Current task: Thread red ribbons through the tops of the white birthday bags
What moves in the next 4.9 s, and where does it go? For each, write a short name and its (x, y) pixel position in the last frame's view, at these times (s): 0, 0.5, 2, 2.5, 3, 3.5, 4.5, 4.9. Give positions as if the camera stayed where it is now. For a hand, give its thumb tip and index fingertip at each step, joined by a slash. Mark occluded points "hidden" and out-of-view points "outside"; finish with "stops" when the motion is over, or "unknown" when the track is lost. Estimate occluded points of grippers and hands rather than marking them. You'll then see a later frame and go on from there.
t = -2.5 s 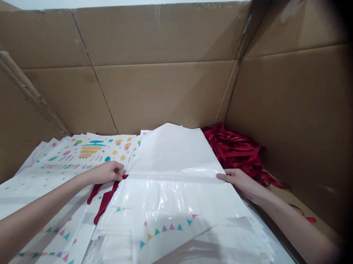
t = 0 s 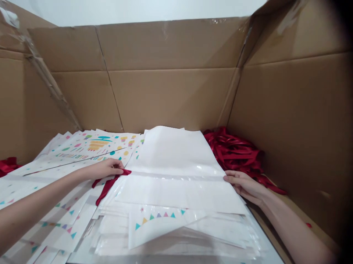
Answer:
white birthday bag: (175, 170) (177, 169) (176, 171) (171, 173) (171, 178) stops
long metal threading needle: (74, 162) (74, 162) (74, 162) (74, 162) (74, 162) (74, 162) (77, 161) (104, 155)
red satin ribbon: (125, 172) (124, 174) (124, 175) (120, 175) (115, 176) stops
red satin ribbon: hidden hidden hidden hidden hidden hidden (98, 157) (124, 161)
right hand: (221, 179)/(222, 174) (223, 178)/(225, 176) (226, 180)/(222, 174) (231, 190)/(221, 175) (232, 165)/(229, 156) (226, 168)/(225, 158) (229, 169)/(231, 162) (230, 168)/(232, 163)

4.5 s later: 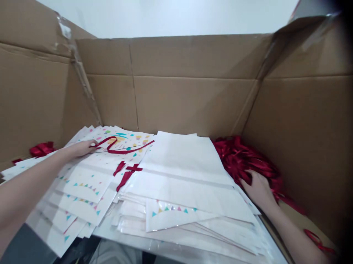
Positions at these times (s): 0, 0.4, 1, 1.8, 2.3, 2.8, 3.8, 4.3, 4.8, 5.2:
long metal threading needle: (108, 151) (133, 148) (164, 145) (271, 120) (351, 122) (206, 157) (226, 143) (222, 142) (210, 140) (209, 147)
red satin ribbon: (119, 150) (142, 157) (198, 172) (197, 158) (197, 166) (194, 167) (196, 165) (184, 172) (186, 169) (186, 170)
right hand: (242, 178)/(243, 171) (243, 176)/(244, 172) (198, 158)/(195, 163) (256, 135)/(251, 136) (306, 127)/(283, 130) (211, 161)/(206, 154) (216, 157)/(218, 157) (229, 155)/(222, 152) (226, 153)/(218, 150) (222, 156)/(216, 154)

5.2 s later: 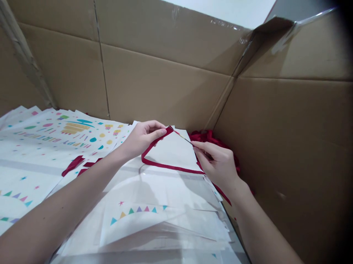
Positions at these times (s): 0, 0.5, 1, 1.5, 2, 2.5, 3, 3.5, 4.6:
long metal threading needle: (185, 139) (184, 140) (178, 142) (179, 141) (187, 137) (187, 137) (187, 141) (193, 138) (188, 137)
red satin ribbon: (157, 164) (157, 164) (158, 163) (159, 164) (160, 164) (161, 164) (177, 162) (170, 164) (166, 160)
left hand: (168, 130)/(167, 133) (168, 129)/(166, 132) (168, 136)/(171, 128) (169, 137)/(169, 127) (164, 136)/(166, 135) (170, 131)/(175, 141) (184, 157)/(183, 166) (183, 152)/(184, 160) (169, 133)/(168, 140)
right hand: (197, 148)/(190, 146) (195, 149)/(189, 147) (193, 151)/(187, 151) (193, 151)/(187, 150) (198, 147)/(191, 144) (199, 147)/(192, 145) (191, 155)/(189, 158) (192, 153)/(190, 157) (203, 145)/(195, 142)

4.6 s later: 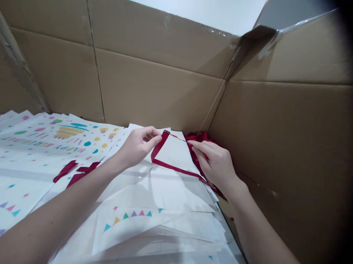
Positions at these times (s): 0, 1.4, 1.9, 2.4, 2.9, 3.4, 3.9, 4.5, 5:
white birthday bag: (154, 178) (154, 178) (154, 178) (154, 178) (154, 178) (154, 178) (150, 172) (143, 171) (134, 154)
long metal threading needle: (182, 139) (179, 142) (180, 144) (181, 143) (180, 146) (177, 152) (225, 134) (246, 126) (200, 149)
red satin ribbon: (160, 163) (160, 163) (160, 163) (161, 171) (160, 170) (172, 163) (207, 175) (240, 144) (202, 177)
left hand: (163, 137)/(162, 143) (164, 135)/(162, 142) (162, 138)/(168, 135) (163, 141)/(165, 144) (165, 144)/(165, 146) (171, 144)/(169, 147) (120, 160)/(112, 157) (106, 150)/(105, 149) (117, 141)/(114, 133)
right hand: (196, 148)/(189, 144) (193, 148)/(185, 144) (193, 150)/(185, 148) (195, 150)/(187, 147) (192, 151)/(185, 150) (181, 156)/(175, 156) (221, 137)/(218, 135) (245, 129)/(241, 127) (202, 151)/(196, 152)

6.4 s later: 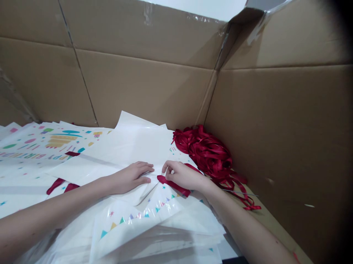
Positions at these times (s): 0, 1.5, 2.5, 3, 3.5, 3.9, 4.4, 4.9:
long metal threading needle: (229, 184) (166, 179) (171, 182) (170, 182) (178, 187) (166, 182) (170, 183) (162, 180)
red satin ribbon: (175, 186) (168, 185) (167, 182) (165, 177) (184, 193) (187, 198) (185, 196) (164, 186)
right hand: (169, 176)/(163, 175) (176, 179)/(170, 180) (181, 192)/(176, 186) (181, 179)/(176, 180) (189, 186)/(189, 189) (177, 182)/(177, 188) (176, 183)/(178, 189) (172, 180)/(171, 186)

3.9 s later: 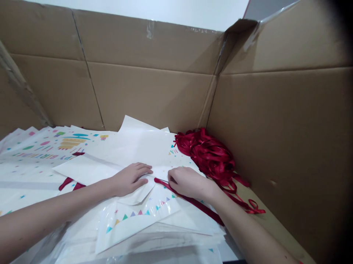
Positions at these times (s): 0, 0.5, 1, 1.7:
red satin ribbon: (188, 198) (185, 197) (166, 186) (188, 199)
left hand: (148, 180)/(153, 175) (148, 180)/(153, 175) (148, 180)/(153, 175) (155, 179)/(159, 170)
right hand: (177, 182)/(178, 188) (177, 183)/(178, 190) (173, 181)/(172, 186) (166, 180)/(164, 183)

